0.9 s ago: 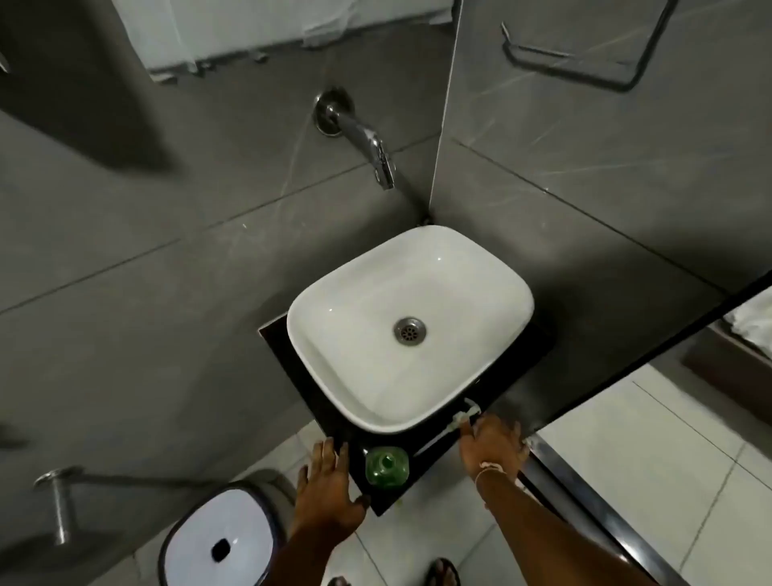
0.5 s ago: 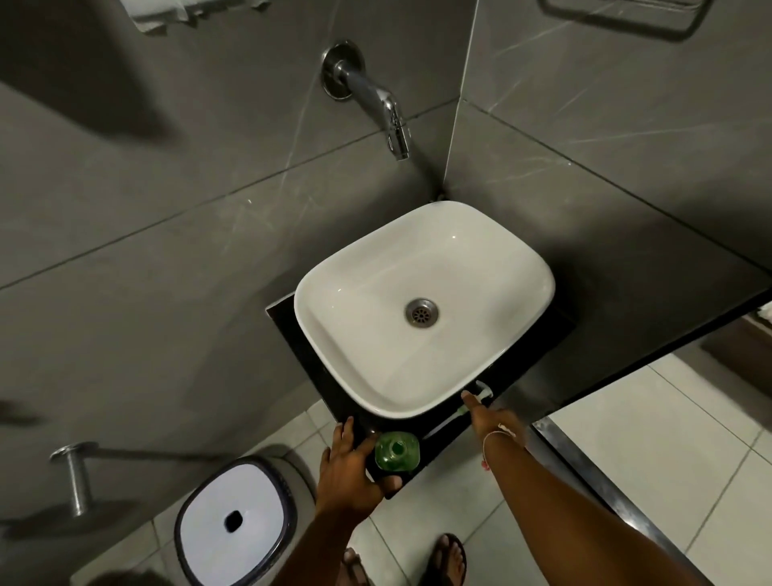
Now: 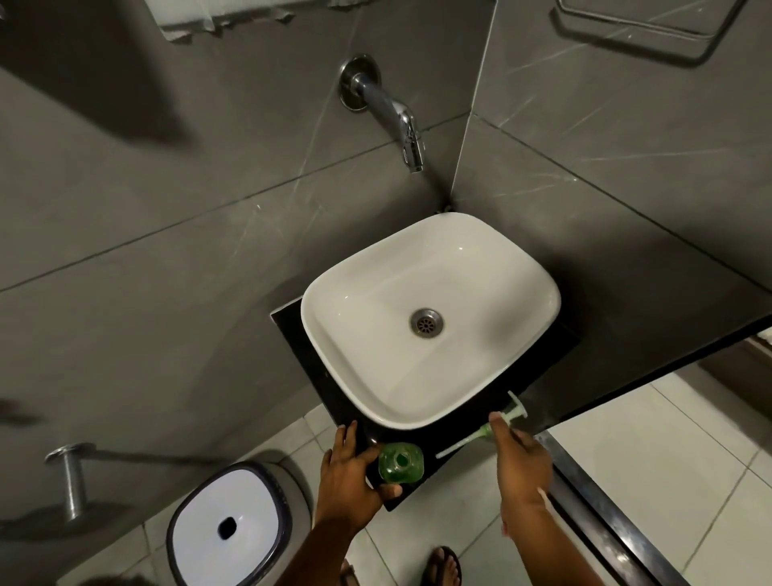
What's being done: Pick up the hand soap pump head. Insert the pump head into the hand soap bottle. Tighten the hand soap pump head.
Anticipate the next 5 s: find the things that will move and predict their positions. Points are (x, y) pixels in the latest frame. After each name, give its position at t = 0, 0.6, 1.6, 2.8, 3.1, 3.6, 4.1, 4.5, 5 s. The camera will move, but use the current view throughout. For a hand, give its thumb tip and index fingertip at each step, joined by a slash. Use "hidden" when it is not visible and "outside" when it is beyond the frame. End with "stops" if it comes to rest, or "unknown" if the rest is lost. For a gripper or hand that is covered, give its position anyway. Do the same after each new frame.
white soap pump head with tube: (497, 423) (425, 441) (403, 459) (401, 463) (401, 462) (403, 455) (407, 458) (406, 462) (403, 463)
right hand: (494, 412)/(494, 435) (411, 450)/(426, 439) (391, 475)/(413, 454) (373, 467)/(407, 460) (385, 475)/(399, 454) (372, 465)/(405, 458) (372, 466)/(403, 446) (376, 471)/(400, 452) (385, 473)/(393, 443)

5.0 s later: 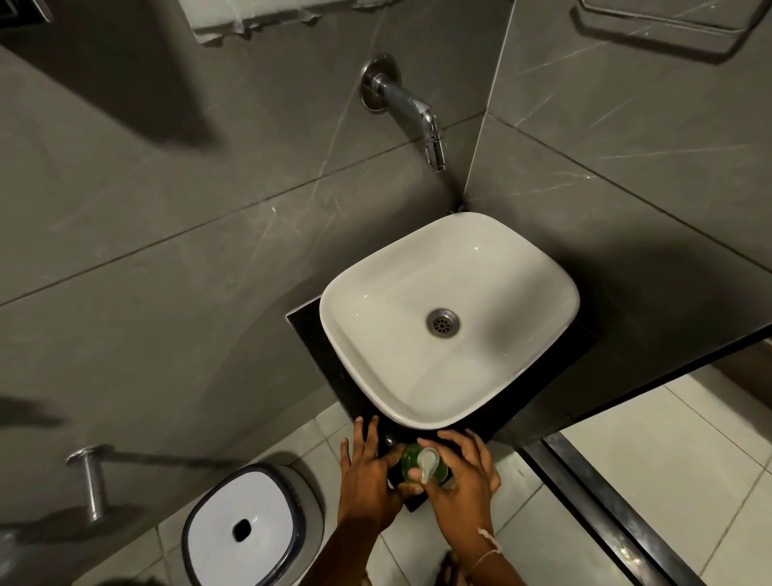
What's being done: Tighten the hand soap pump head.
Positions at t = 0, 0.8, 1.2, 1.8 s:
right hand: (409, 473)/(417, 442) (428, 478)/(433, 437) (433, 472)/(416, 461) (421, 452)/(424, 439)

